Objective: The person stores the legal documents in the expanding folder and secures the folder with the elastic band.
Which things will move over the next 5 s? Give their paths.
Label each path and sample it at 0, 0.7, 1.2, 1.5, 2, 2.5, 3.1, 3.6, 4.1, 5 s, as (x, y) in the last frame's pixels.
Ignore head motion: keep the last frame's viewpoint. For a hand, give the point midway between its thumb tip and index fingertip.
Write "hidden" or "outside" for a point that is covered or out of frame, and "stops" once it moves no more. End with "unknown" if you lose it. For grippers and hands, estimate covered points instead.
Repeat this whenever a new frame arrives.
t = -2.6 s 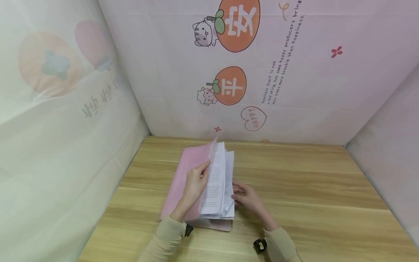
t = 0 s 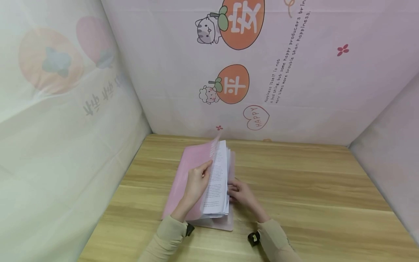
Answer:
pink expanding folder: (192, 182) (193, 182) (198, 183) (200, 184) (202, 183) (202, 183) (204, 184) (209, 184) (219, 187) (218, 187)
stack of white printed documents: (223, 183) (222, 185) (232, 203) (232, 203) (232, 203) hidden hidden hidden hidden hidden
left hand: (214, 166) (215, 166) (223, 170) (229, 175) (233, 188) (233, 191) (223, 187) (222, 188) (233, 191) (221, 192)
right hand: (229, 188) (229, 188) (244, 188) (249, 188) (256, 188) (253, 190) (249, 190) (242, 188) stops

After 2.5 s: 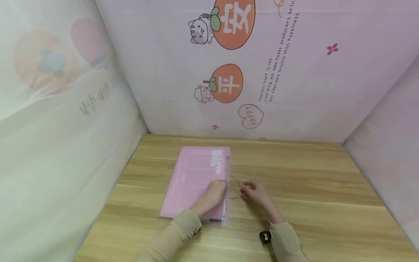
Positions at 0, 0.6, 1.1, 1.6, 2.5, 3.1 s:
pink expanding folder: (198, 181) (200, 182) (204, 182) (215, 185) (213, 185) hidden
left hand: (228, 189) (218, 185) (218, 186) (228, 189) (216, 190) unknown
right hand: (247, 187) (244, 187) (236, 186) (239, 184) (238, 184) (230, 182)

